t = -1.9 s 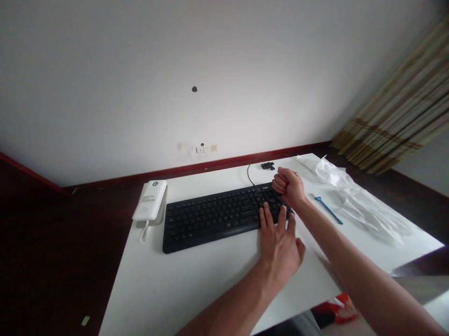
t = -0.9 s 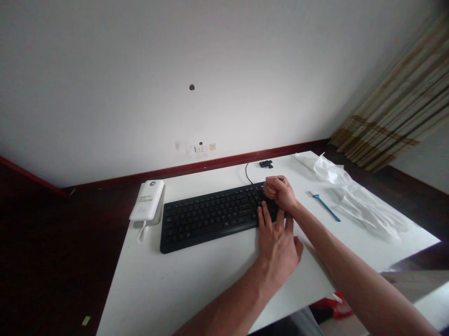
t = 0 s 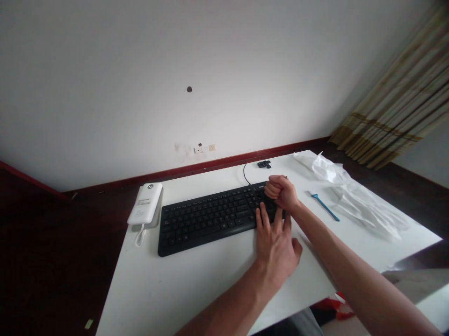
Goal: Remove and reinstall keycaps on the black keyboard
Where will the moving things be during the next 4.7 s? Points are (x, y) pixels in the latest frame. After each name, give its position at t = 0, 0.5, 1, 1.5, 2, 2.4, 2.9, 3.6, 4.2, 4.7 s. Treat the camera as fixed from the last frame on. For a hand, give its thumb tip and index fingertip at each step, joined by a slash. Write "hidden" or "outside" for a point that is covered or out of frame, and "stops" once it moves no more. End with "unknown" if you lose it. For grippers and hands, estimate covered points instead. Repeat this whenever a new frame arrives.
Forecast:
black keycap puller tool: (278, 189) (293, 182) (286, 166) (274, 165) (290, 186) (282, 196) stops
black keycap: (268, 167) (268, 167) (268, 167) (268, 166) (276, 187) (271, 198) stops
right hand: (270, 177)/(282, 188) (295, 165)/(302, 176) (275, 165)/(277, 166) (269, 168)/(270, 167) (278, 188)/(276, 185) (273, 198)/(270, 196) (275, 198)/(271, 197) (275, 197)/(271, 197) (275, 197)/(272, 199) (277, 198)/(275, 200)

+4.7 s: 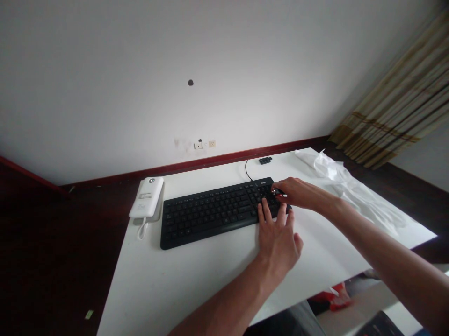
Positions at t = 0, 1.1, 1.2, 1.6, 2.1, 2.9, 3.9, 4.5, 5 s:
black keycap puller tool: (281, 191) (291, 177) (296, 182) (289, 184) (285, 187) (285, 187) (283, 187) (281, 187) (291, 180)
left hand: (300, 234)/(291, 209) (300, 234)/(291, 208) (301, 234)/(291, 208) (300, 233)/(292, 208) (300, 233)/(292, 208) (300, 233)/(292, 208) (300, 233)/(292, 208) (299, 233)/(292, 207) (297, 227)/(284, 200)
right hand: (279, 194)/(277, 196) (277, 180)/(280, 184) (287, 167)/(293, 179) (281, 173)/(294, 185) (275, 178)/(287, 188) (274, 178)/(286, 187) (273, 178)/(285, 187) (269, 180)/(280, 189) (295, 166)/(302, 174)

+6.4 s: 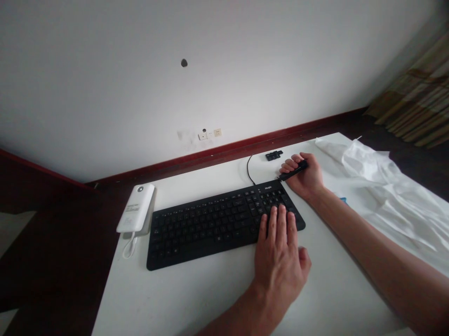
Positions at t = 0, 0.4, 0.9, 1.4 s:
left hand: (307, 248)/(292, 213) (305, 247)/(292, 213) (311, 250)/(292, 212) (315, 253)/(293, 212)

